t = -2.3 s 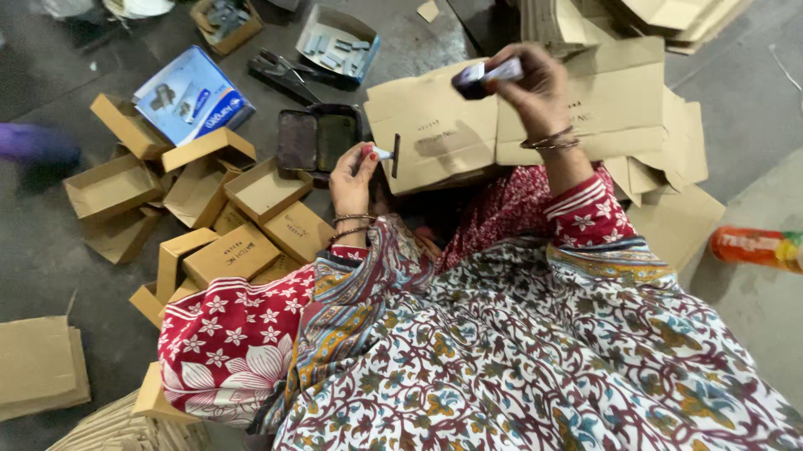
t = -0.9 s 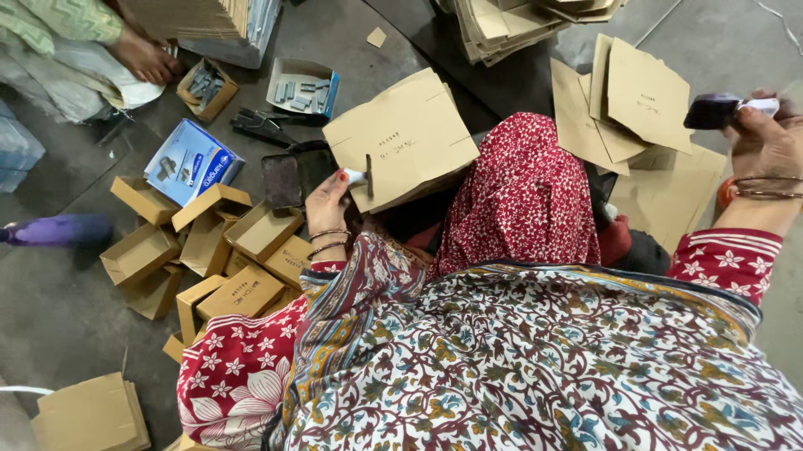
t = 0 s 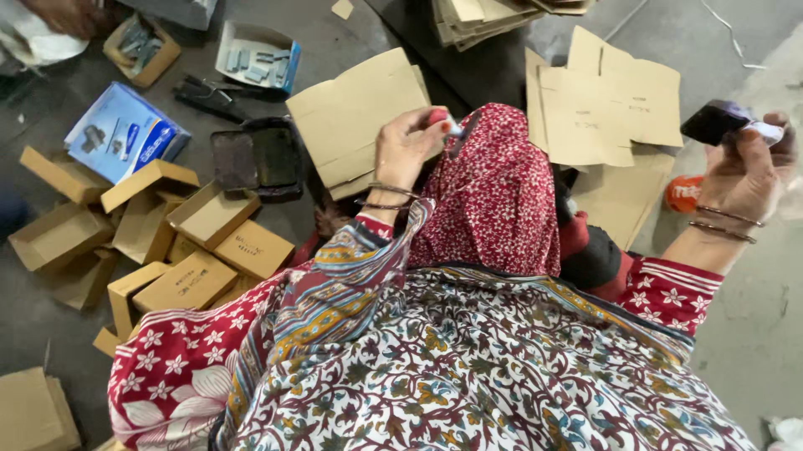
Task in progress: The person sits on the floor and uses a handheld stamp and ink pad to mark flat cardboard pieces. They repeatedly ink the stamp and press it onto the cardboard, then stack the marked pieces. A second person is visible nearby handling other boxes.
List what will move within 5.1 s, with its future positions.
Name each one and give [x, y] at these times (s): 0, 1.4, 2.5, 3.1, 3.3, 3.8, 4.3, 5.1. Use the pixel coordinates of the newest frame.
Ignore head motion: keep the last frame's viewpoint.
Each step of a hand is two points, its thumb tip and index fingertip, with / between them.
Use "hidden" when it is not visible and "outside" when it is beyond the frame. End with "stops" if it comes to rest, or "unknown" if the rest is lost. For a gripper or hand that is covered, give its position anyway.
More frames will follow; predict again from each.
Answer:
red-knobbed narrow stamp: [452, 127] [378, 110] [319, 143] [454, 111] [508, 97] [374, 130] [319, 111] [323, 147]
white-handled black stamp: [730, 124] [444, 63] [402, 90] [614, 55] [701, 79] [540, 69] [388, 94] [409, 92]
flat cardboard piece: [585, 115] [625, 103] [625, 103] hidden hidden hidden hidden hidden
flat cardboard piece: [358, 115] [358, 115] [358, 115] [510, 76] [598, 107] [671, 106] stops
left hand: [444, 128]/[440, 115] [374, 119]/[372, 97] [315, 137]/[303, 135] [437, 110]/[435, 96] [496, 108]/[487, 85] [370, 138]/[368, 115] [322, 117]/[302, 102] [312, 141]/[310, 133]
right hand: [747, 135]/[771, 123] [451, 72]/[455, 45] [411, 90]/[414, 70] [626, 63]/[648, 37] [713, 83]/[737, 64] [556, 69]/[573, 46] [390, 97]/[386, 76] [413, 86]/[415, 66]

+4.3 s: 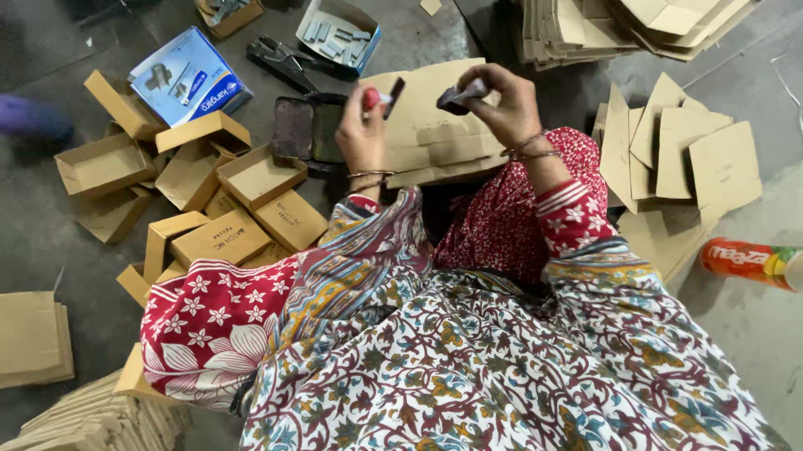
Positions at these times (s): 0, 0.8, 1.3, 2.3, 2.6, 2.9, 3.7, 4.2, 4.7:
red-knobbed narrow stamp: [383, 99] [376, 135] [394, 126] [445, 134] [373, 125] [364, 131] [370, 144] [453, 120] [472, 117]
white-handled black stamp: [460, 96] [475, 99] [507, 105] [596, 80] [441, 112] [430, 122] [457, 117] [599, 94] [681, 97]
flat cardboard piece: [427, 115] [427, 115] [458, 95] [674, 132] [674, 132] [674, 132] [674, 132] [674, 132] hidden
flat cardboard piece: hidden hidden hidden [437, 124] [437, 124] [437, 124] [437, 124] [522, 107] [654, 145]
left hand: [383, 105]/[369, 86] [368, 126]/[366, 118] [387, 129]/[382, 115] [435, 139]/[437, 118] [372, 130]/[361, 114] [360, 136]/[350, 121] [365, 138]/[359, 129] [441, 127]/[435, 108] [468, 122]/[458, 103]
right hand: [462, 99]/[465, 78] [481, 94]/[488, 75] [518, 115]/[529, 96] [603, 89]/[622, 71] [445, 119]/[443, 104] [434, 124]/[428, 113] [458, 120]/[464, 104] [609, 101]/[630, 79] [690, 98]/[717, 83]

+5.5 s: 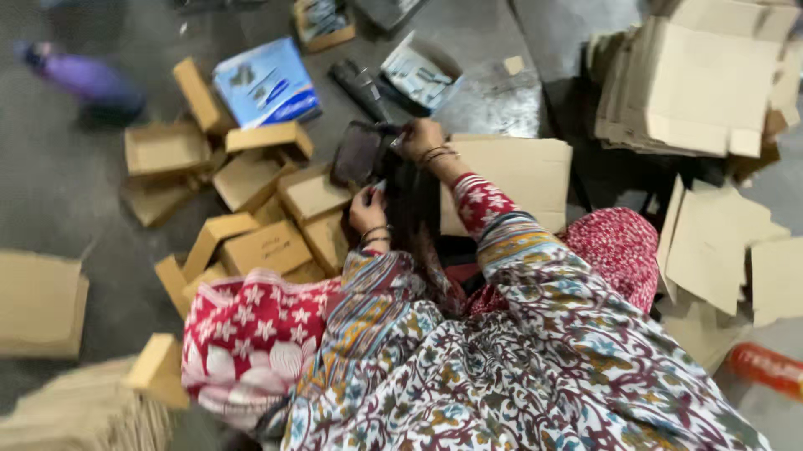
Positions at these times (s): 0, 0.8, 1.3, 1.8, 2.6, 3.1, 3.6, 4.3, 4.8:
bunch of unfolded box blanks with flaps: hidden [758, 119] [738, 98] [732, 101] [786, 146] [699, 245] [578, 273] [630, 306] [620, 335]
left hand: [379, 178]/[367, 175] [406, 151]/[404, 135] [434, 164]/[438, 147] [457, 168]/[466, 153] [505, 179]/[516, 164] [556, 151]/[577, 144] [500, 252]/[513, 234] [555, 282]/[564, 232] [578, 320]/[575, 280]
right hand: [390, 135]/[393, 125] [714, 189]/[782, 160] [670, 166]/[730, 111] [665, 176]/[712, 120] [731, 207]/[759, 167] [688, 308]/[693, 289] [628, 332]/[646, 307] [633, 351]/[720, 351] [609, 350]/[667, 333]

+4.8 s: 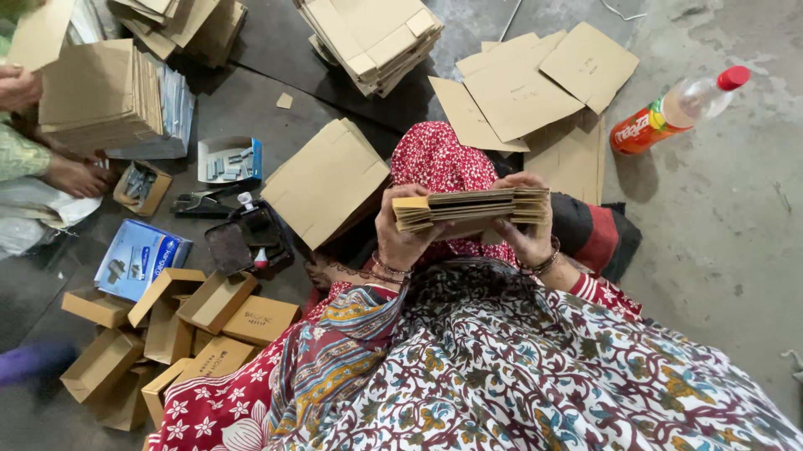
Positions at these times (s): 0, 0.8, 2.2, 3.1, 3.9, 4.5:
flat cardboard piece: [588, 66] [588, 66] [606, 60] hidden hidden hidden
flat cardboard piece: [521, 90] [521, 90] [483, 54] [524, 138] [537, 143] hidden
bunch of unfolded box blanks with flaps: [470, 208] [357, 3] outside stops
bundle of stamped cardboard pieces: [533, 85] [533, 85] [548, 75] [528, 115] [543, 119] [568, 95]
left hand: [447, 223]/[417, 199] [368, 171]/[353, 150] [443, 88]/[444, 64] [491, 117]/[464, 80] [506, 135]/[481, 124] [501, 117]/[491, 65]
right hand: [494, 222]/[515, 176] [394, 15]/outside [583, 111]/[611, 94] [533, 152]/[534, 152] [549, 163]/[553, 152] [573, 155]/[580, 137]

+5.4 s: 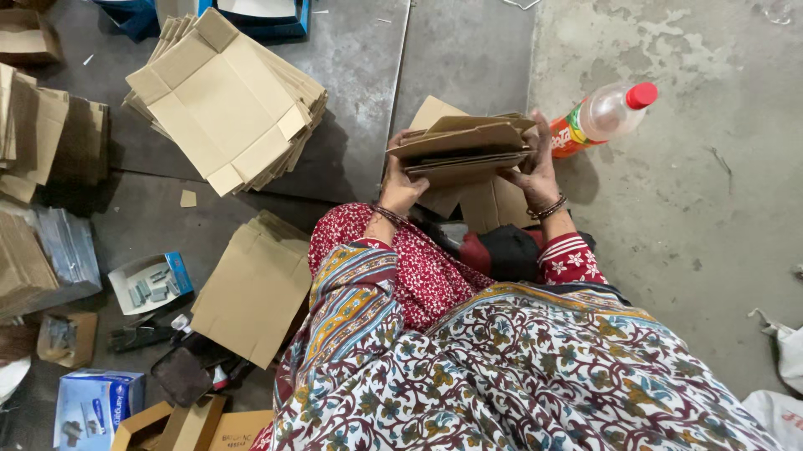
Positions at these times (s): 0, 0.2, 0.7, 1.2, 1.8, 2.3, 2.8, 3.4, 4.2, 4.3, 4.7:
bundle of stamped cardboard pieces: [462, 147] [470, 143] [469, 150] [461, 153] [463, 159] [416, 121] [414, 119] [417, 116] [416, 120] [418, 130] [417, 144]
flat cardboard piece: [442, 188] [442, 188] [442, 188] [442, 188] [442, 188] [442, 188] [442, 188] [439, 205] [549, 18] [527, 37] [506, 104]
left hand: [430, 178]/[407, 128] [435, 172]/[413, 129] [435, 172]/[422, 140] [435, 170]/[411, 134] [432, 172]/[409, 135] [392, 137]/[367, 122] [387, 138]/[364, 117] [388, 141]/[368, 124] [386, 133]/[373, 122] [392, 133]/[380, 124] [398, 130]/[394, 124]
right hand: [496, 173]/[534, 111] [498, 170]/[531, 109] [484, 157]/[526, 111] [482, 161]/[507, 119] [477, 169]/[497, 129] [497, 114]/[502, 88] [485, 117]/[483, 121] [466, 106]/[474, 106] outside outside outside

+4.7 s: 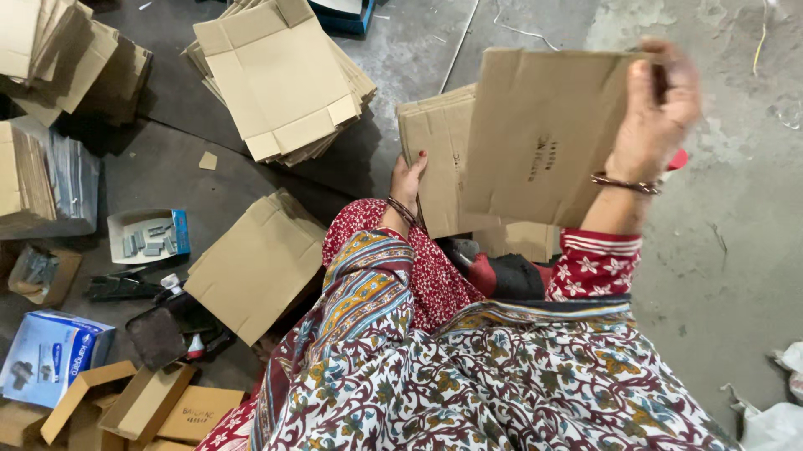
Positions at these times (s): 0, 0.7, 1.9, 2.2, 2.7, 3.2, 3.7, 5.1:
bundle of stamped cardboard pieces: [442, 160] [472, 154] [437, 124] [478, 167] [495, 155] [506, 210] [521, 193] [273, 248]
flat cardboard piece: [546, 138] [472, 166] hidden hidden hidden hidden hidden hidden
thin stack of flat cardboard pieces: [517, 238] hidden [498, 147] [496, 132] stops
left hand: [428, 143]/[424, 137] [447, 161]/[434, 139] [424, 152]/[401, 128] [446, 187]/[457, 168] [445, 184]/[416, 135] [470, 214]/[459, 172] [458, 197]/[457, 166] [256, 297]/[233, 287]
right hand: [633, 61]/[644, 44] [518, 108]/[525, 87] [509, 158]/[510, 157] [544, 145]/[530, 143] [523, 193]/[536, 159] [513, 230]/[529, 195] [520, 207]/[539, 183] [370, 157]/[361, 133]

